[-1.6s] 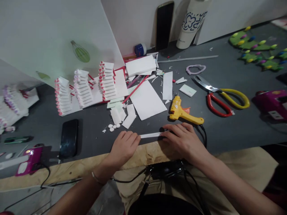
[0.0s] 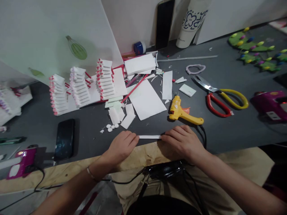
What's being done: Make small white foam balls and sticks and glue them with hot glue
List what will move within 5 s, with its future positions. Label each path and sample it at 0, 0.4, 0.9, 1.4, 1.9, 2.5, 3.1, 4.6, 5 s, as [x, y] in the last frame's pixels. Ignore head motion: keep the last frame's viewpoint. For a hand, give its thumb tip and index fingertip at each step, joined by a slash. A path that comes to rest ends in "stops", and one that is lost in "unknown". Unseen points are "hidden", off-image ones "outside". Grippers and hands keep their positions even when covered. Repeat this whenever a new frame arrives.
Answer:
long thin white foam strip: [150, 137] [149, 137] [150, 137] [150, 137] [151, 137] [151, 137] [153, 138] [162, 132] [162, 132]
left hand: [135, 140]/[138, 138] [136, 138]/[137, 139] [137, 138]/[140, 138] [142, 141]/[142, 140] [143, 138]/[142, 140] [143, 138]/[144, 139] [144, 139]/[151, 135] [154, 134]/[157, 132] [154, 134]/[157, 132]
right hand: [167, 138]/[162, 138] [164, 136]/[164, 138] [163, 135]/[165, 137] [161, 138]/[161, 139] [160, 135]/[162, 138] [160, 134]/[162, 137] [160, 136]/[159, 138] [170, 133]/[171, 135] [170, 132]/[178, 124]

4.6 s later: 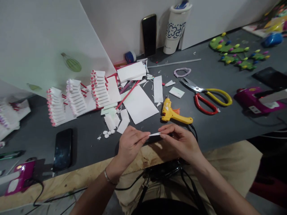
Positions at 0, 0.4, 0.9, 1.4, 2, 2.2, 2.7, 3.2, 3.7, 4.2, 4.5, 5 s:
long thin white foam strip: [155, 134] [155, 135] [156, 137] [158, 139] [163, 135] [167, 134] [178, 127] [179, 130] [178, 134] [177, 134] [177, 133] [175, 132]
left hand: [147, 137]/[150, 135] [148, 137]/[150, 135] [149, 138]/[151, 137] [155, 142]/[157, 140] [160, 139]/[162, 136] [163, 141]/[165, 136] [165, 144]/[165, 140] [162, 141]/[161, 141] [161, 139]/[157, 128] [166, 139]/[167, 137] [165, 139]/[166, 143] [169, 139]/[170, 137]
right hand: [162, 135]/[163, 136] [161, 134]/[168, 126] [164, 135]/[174, 127] [159, 137]/[158, 138] [161, 138]/[159, 135] [164, 137]/[162, 136] [187, 122]/[182, 123] [192, 124]/[186, 124] [190, 126]/[184, 127] [188, 127]/[181, 127] [187, 127]/[180, 127] [181, 127]/[176, 129]

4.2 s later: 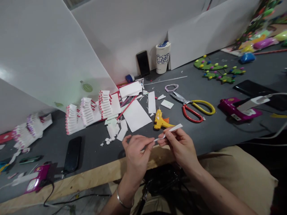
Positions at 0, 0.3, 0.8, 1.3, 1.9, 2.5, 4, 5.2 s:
long thin white foam strip: [161, 138] [161, 137] [161, 137] [158, 134] [164, 136] [171, 136] [175, 100] [175, 101]
left hand: [153, 142]/[154, 142] [152, 143]/[153, 146] [157, 143]/[158, 142] [155, 140]/[158, 145] [156, 142]/[157, 144] [151, 149]/[153, 149] [153, 119]/[149, 121] [162, 116]/[164, 122]
right hand: [166, 132]/[165, 133] [166, 132]/[164, 133] [163, 132]/[162, 134] [157, 139]/[154, 136] [158, 140]/[156, 140] [162, 139]/[161, 139] [166, 107]/[164, 108] [166, 108]/[165, 109]

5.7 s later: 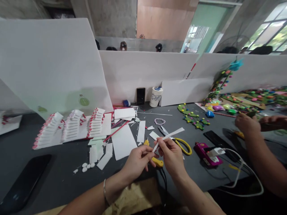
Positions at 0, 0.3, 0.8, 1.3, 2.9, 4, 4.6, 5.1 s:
long thin white foam strip: [166, 137] [168, 135] [169, 135] [158, 139] [161, 155] [148, 149] [150, 149] [148, 148]
left hand: [156, 154]/[155, 155] [157, 154]/[154, 157] [155, 154]/[153, 158] [151, 155]/[154, 158] [155, 180]/[160, 182] [149, 151]/[148, 155] [149, 150]/[150, 150] [147, 148]/[145, 150]
right hand: [159, 140]/[157, 142] [162, 138]/[159, 141] [163, 137]/[160, 141] [154, 140]/[154, 147] unknown

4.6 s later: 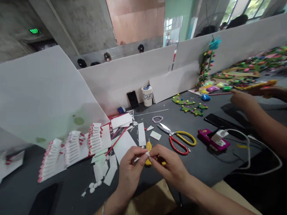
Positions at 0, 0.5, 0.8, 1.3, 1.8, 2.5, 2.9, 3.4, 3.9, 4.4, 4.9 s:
left hand: [147, 155]/[147, 155] [145, 154]/[144, 156] [146, 155]/[146, 158] [145, 158]/[147, 160] [145, 157]/[150, 157] [145, 155]/[150, 153] [145, 155]/[149, 154] [146, 155]/[147, 155] [149, 158]/[151, 155] [148, 156]/[149, 155] [152, 162]/[145, 159]

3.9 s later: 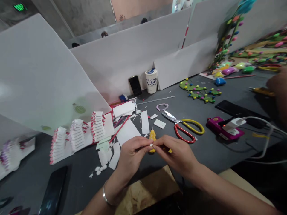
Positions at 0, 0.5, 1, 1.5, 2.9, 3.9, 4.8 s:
long thin white foam strip: [151, 145] [150, 144] [150, 148] [150, 155] [171, 159] [170, 157] [167, 155]
left hand: [152, 147]/[154, 145] [151, 145]/[153, 144] [156, 151]/[149, 149] [159, 162]/[149, 153] [153, 150]/[152, 151] [155, 150]/[155, 147] [151, 151]/[156, 146]
right hand: [156, 146]/[154, 149] [157, 145]/[154, 147] [157, 149]/[151, 151] [154, 156]/[151, 159] [152, 151]/[154, 154] [154, 149]/[154, 151] [153, 149]/[154, 150]

